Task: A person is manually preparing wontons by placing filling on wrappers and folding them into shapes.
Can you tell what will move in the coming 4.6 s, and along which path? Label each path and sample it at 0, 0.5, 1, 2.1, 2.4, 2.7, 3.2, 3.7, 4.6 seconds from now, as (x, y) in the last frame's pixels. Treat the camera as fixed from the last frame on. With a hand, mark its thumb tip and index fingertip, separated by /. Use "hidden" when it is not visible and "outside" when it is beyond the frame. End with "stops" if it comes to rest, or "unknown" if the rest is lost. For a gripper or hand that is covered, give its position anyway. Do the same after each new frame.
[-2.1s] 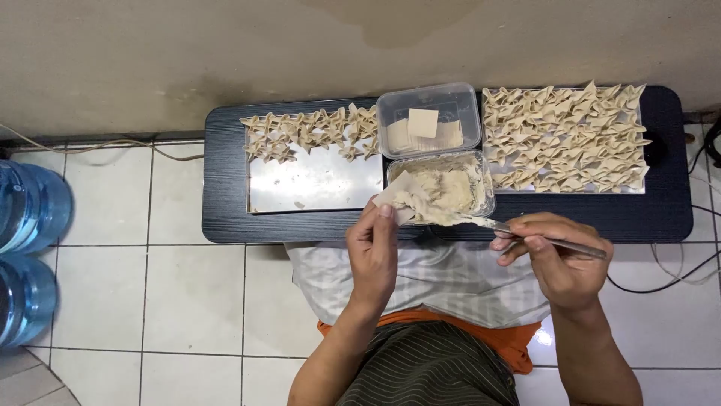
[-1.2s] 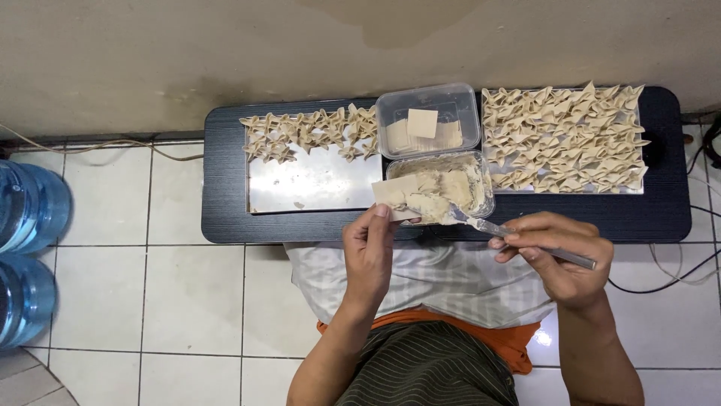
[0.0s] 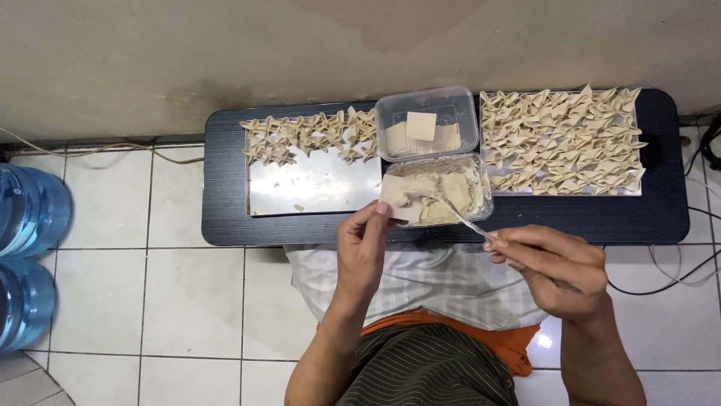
metal fork: (493, 240) (494, 240) (509, 239) (504, 246) (512, 239) (513, 241) (506, 232) (509, 237) (508, 246)
left hand: (383, 208)/(398, 231) (383, 213)/(401, 215) (383, 208)/(389, 240) (384, 218)/(396, 235) (382, 214)/(396, 237) (384, 216)/(399, 237) (385, 215)/(393, 237) (388, 219)/(404, 231) (391, 217)/(411, 213)
right hand: (509, 260)/(498, 249) (509, 257)/(504, 238) (521, 253)/(514, 243) (518, 262)/(515, 243) (528, 253)/(522, 241) (527, 260)/(525, 249) (522, 252)/(518, 234) (523, 252)/(522, 244) (516, 266)/(516, 251)

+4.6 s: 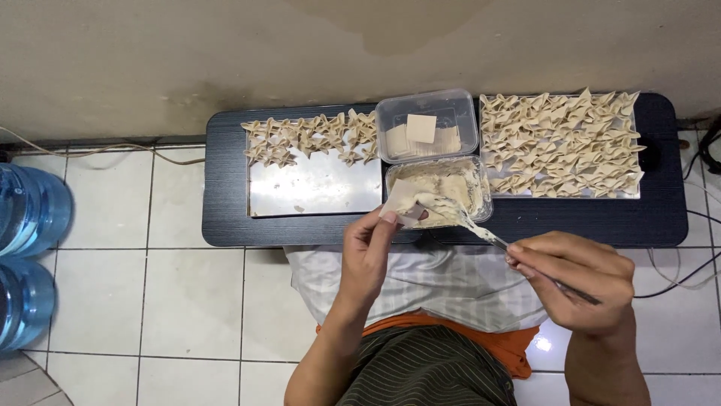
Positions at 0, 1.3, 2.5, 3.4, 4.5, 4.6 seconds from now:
metal fork: (507, 247) (509, 241) (496, 196) (506, 194) stops
square wonton wrapper with filling: (403, 203) (404, 199) (401, 192) (431, 201) (438, 208) (438, 209)
left hand: (391, 217)/(411, 214) (388, 207)/(411, 213) (388, 200)/(402, 191) (415, 212)/(432, 215) (420, 225)/(433, 211) (424, 227)/(433, 210)
right hand: (515, 267)/(515, 252) (527, 259)/(520, 243) (504, 198)/(497, 191) (442, 222)/(446, 203) (455, 218)/(457, 207) (454, 217)/(456, 208)

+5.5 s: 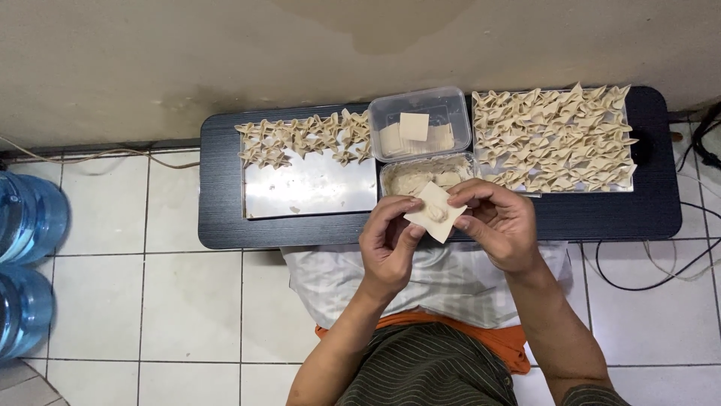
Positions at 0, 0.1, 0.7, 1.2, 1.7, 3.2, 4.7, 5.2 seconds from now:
square wonton wrapper with filling: (435, 212) (435, 212) (431, 214) (431, 214) (430, 215) (430, 216) (431, 235) (430, 233)
left hand: (423, 227)/(418, 205) (423, 226)/(418, 205) (422, 226)/(414, 206) (423, 225)/(413, 204) (424, 227)/(412, 205) (427, 224)/(414, 213) (429, 239)/(409, 225) (427, 236)/(407, 222)
right hand: (455, 216)/(455, 202) (455, 215)/(455, 200) (451, 218)/(450, 204) (449, 221)/(451, 205) (442, 225)/(445, 206) (439, 224)/(442, 203) (440, 238)/(447, 232) (434, 231)/(440, 231)

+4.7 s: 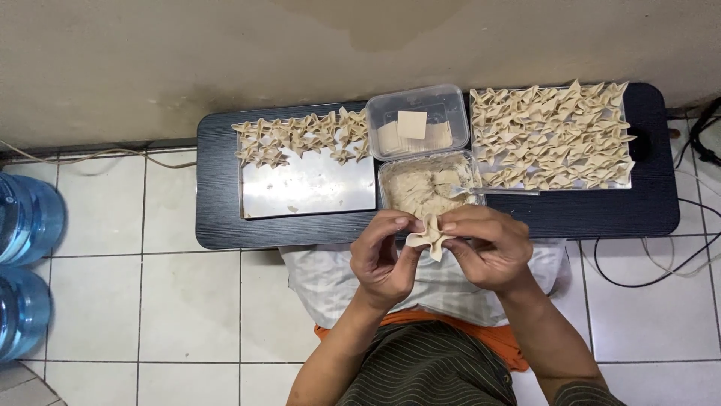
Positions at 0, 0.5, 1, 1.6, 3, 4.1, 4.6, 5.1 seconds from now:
square wonton wrapper with filling: (431, 235) (430, 232) (430, 228) (427, 231) (427, 233) (412, 226) (388, 212) (372, 213)
left hand: (429, 238)/(409, 224) (427, 235)/(407, 221) (425, 229)/(407, 211) (421, 231)/(402, 212) (418, 230)/(404, 215) (400, 226)/(392, 208) (378, 218)/(371, 200) (368, 215)/(366, 211)
right hand: (440, 237)/(447, 231) (434, 230)/(440, 230) (434, 227)/(444, 209) (431, 229)/(443, 212) (432, 229)/(442, 214) (437, 226)/(427, 196) (404, 203)/(400, 198) (387, 210)/(377, 207)

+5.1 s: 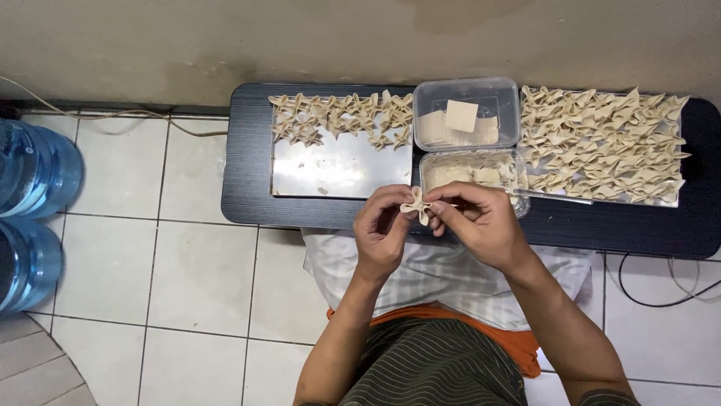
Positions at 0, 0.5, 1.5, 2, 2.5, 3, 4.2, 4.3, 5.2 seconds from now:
square wonton wrapper with filling: (418, 206) (415, 211) (356, 127) stops
left hand: (416, 209)/(413, 204) (412, 210)/(410, 206) (344, 195)/(351, 191) (339, 196)/(346, 192) (360, 196)/(370, 193) (384, 199)/(394, 197) (401, 206)/(407, 206) (401, 206)/(407, 206) (407, 204)/(413, 203)
right hand: (435, 205)/(424, 201) (432, 211)/(423, 206) (353, 138)/(354, 131) (368, 130)/(369, 125) (454, 122)/(456, 105) (471, 134)/(469, 114) (471, 134)/(468, 114) (464, 135)/(468, 116) (490, 107)/(488, 109)

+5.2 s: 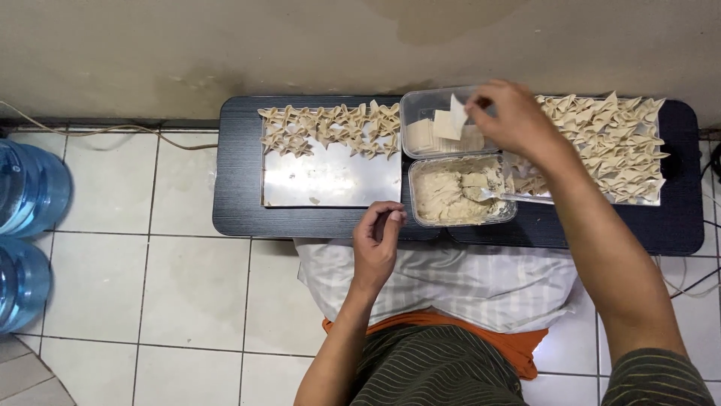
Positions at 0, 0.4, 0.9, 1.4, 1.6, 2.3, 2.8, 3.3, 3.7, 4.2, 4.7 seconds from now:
metal fork: (523, 197) (523, 197) (532, 197) (520, 197) (510, 181) (514, 175) (518, 173) (534, 169) (552, 186) (491, 201) (514, 184)
square wonton wrapper: (457, 115) (471, 161) (434, 175) (429, 180) stops
left hand: (397, 211)/(404, 209) (448, 191)/(452, 170) (426, 184)/(429, 184) stops
right hand: (475, 114)/(473, 115) (492, 167)/(485, 167) (526, 203)/(533, 177) (516, 202)/(510, 194) (511, 176)/(512, 183) (518, 171)/(506, 178) (527, 164)/(512, 169) (549, 158)/(530, 163) (560, 179)/(548, 177) (490, 200)/(481, 199) (516, 178)/(500, 181)

